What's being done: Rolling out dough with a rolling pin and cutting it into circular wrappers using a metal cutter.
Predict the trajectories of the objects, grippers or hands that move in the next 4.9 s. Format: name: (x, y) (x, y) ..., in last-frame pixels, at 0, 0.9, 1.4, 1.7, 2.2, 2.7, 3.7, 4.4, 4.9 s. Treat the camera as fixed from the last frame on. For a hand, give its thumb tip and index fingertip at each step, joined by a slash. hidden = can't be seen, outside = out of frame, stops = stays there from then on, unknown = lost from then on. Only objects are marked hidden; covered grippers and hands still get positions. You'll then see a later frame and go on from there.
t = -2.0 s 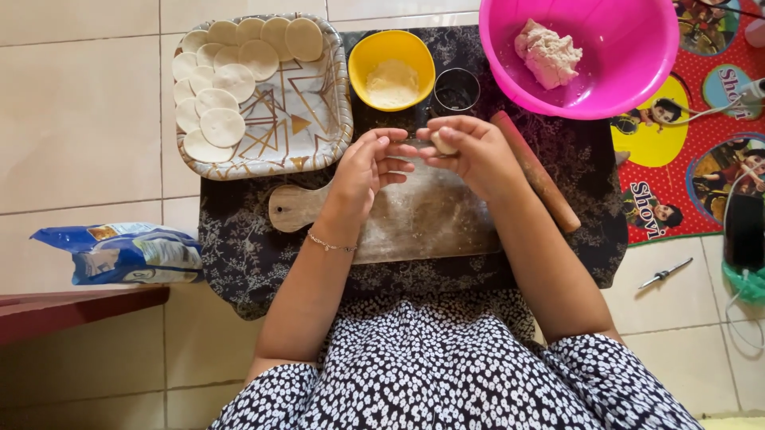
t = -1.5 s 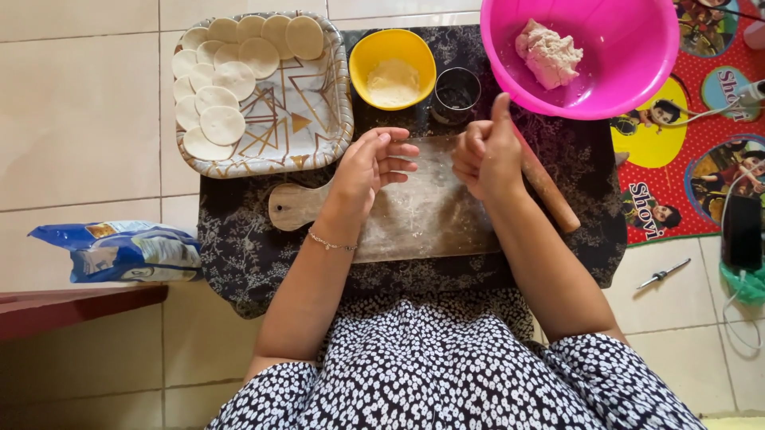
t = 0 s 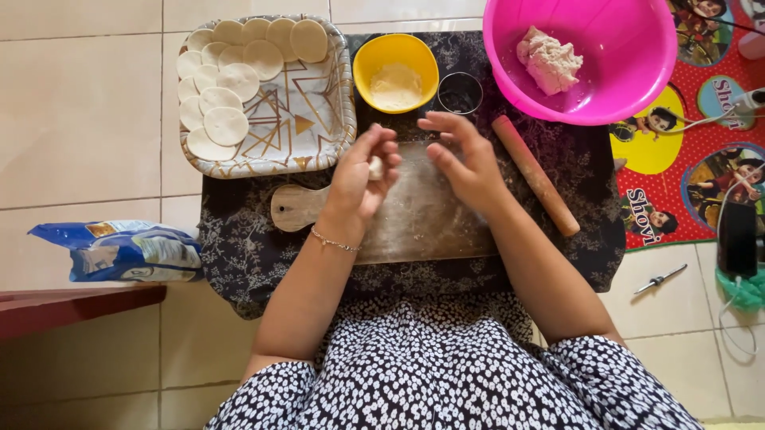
small piece of pale dough: (375, 168) (368, 158) (374, 154) (367, 162) (362, 158) (357, 154) hidden hidden (362, 147)
left hand: (369, 125)/(390, 139) (367, 137)/(381, 126) (359, 141)/(379, 127) (372, 129)/(384, 121) (339, 129)/(354, 147) (356, 124)/(367, 119) (316, 117)/(330, 159) (316, 116)/(331, 159) (358, 126)/(373, 118)
right hand: (422, 151)/(423, 113) (461, 129)/(446, 138) (461, 127)/(444, 139) (464, 126)/(444, 139) (462, 127)/(442, 141) (459, 129)/(442, 141) (469, 123)/(441, 141) stops

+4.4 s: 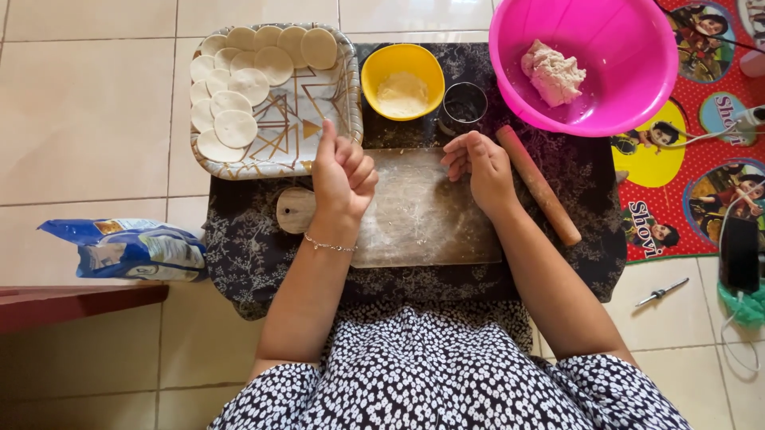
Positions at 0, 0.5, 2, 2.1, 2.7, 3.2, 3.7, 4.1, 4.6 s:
small piece of pale dough: hidden (369, 151) (361, 164) (363, 161) (376, 143) (431, 169) (441, 168) (440, 167) (433, 158)
left hand: (326, 119)/(339, 162) (367, 131)/(381, 124) (359, 124)/(373, 134) (353, 123)/(365, 140) (367, 132)/(377, 129) (426, 159)/(423, 150) (434, 153)/(433, 149) (439, 165)/(436, 159) (426, 153)/(429, 148)
right hand: (474, 131)/(447, 148) (474, 132)/(446, 149) (473, 132)/(446, 149) (474, 132)/(446, 150) (473, 133)/(446, 148) (432, 167)/(434, 172) (445, 152)/(446, 182) (448, 151)/(446, 182) (462, 142)/(446, 166)

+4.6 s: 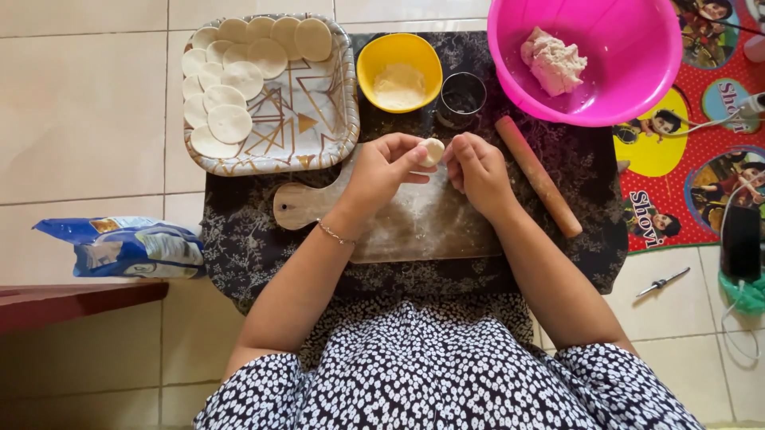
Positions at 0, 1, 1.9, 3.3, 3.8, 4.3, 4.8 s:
left hand: (424, 147)/(427, 141) (440, 174)/(429, 140) (433, 160)/(429, 151) (429, 151)/(430, 148) (431, 165)/(420, 140) (438, 176)/(426, 147) (440, 172)/(433, 154)
right hand: (461, 135)/(445, 160) (434, 154)/(441, 166) (436, 158)/(437, 157) (433, 165)/(447, 179) (434, 162)/(446, 171) (432, 163)/(441, 168) (435, 160)/(443, 160)

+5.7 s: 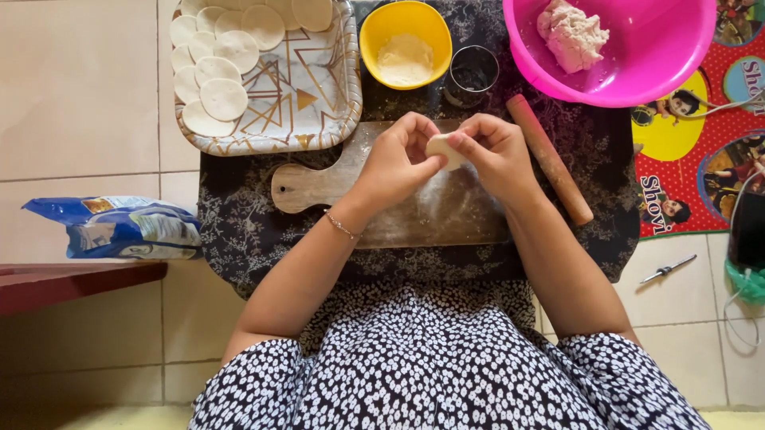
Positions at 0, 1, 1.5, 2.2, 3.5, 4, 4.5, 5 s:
small piece of pale dough: (446, 150) (448, 147) (446, 151) (454, 151) (454, 155) (455, 149) (462, 149) (456, 142)
left hand: (446, 163)/(439, 139) (444, 157)/(440, 140) (440, 143)/(438, 137) (448, 154)/(446, 138) (448, 146)/(449, 144) (448, 154)/(445, 125) (450, 157)/(442, 120) (447, 151)/(442, 123)

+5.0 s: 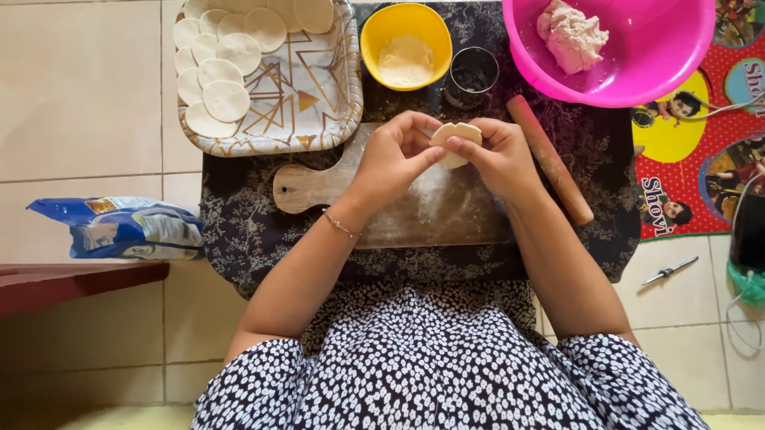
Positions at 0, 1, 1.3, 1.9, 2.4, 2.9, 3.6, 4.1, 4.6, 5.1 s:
small piece of pale dough: (455, 143) (441, 146) (435, 146) (441, 143) (442, 144) (449, 142) (446, 152) (447, 158) (434, 131) (437, 134)
left hand: (446, 152)/(442, 124) (445, 146)/(443, 142) (442, 144)/(439, 142) (439, 132)/(440, 130) (446, 144)/(441, 115) (440, 144)/(436, 118) (443, 146)/(446, 130) (450, 155)/(445, 117) (422, 113)/(438, 130) (433, 125)/(439, 128)
right hand: (441, 139)/(449, 146) (430, 157)/(441, 161) (436, 154)/(444, 166) (444, 140)/(449, 143) (444, 140)/(451, 139) (445, 135)/(451, 140) (444, 145)/(452, 142) (441, 149)/(453, 148) (431, 153)/(430, 137) (437, 146)/(437, 123)

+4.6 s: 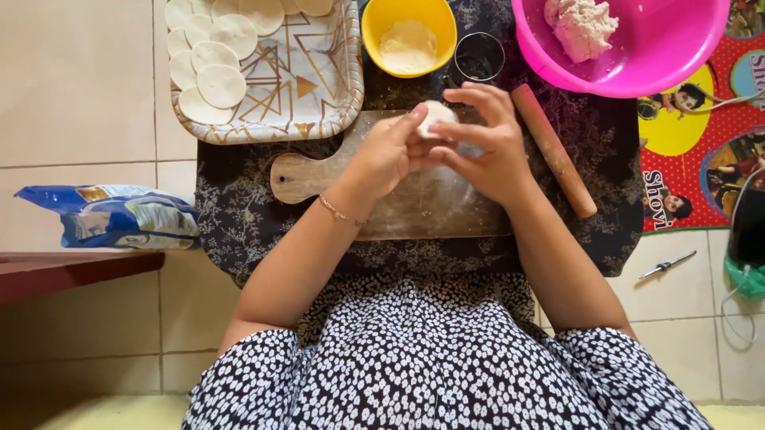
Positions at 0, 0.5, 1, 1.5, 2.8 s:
small piece of pale dough: (438, 121) (441, 124) (441, 147) stops
left hand: (426, 102)/(441, 120) (436, 115)/(442, 118) (449, 148)/(450, 142) (446, 161)/(446, 124) (449, 133)/(449, 129)
right hand: (434, 144)/(433, 127) (440, 137)/(441, 113) (445, 139)/(448, 130) (443, 137)/(448, 135) (451, 129)/(454, 113)

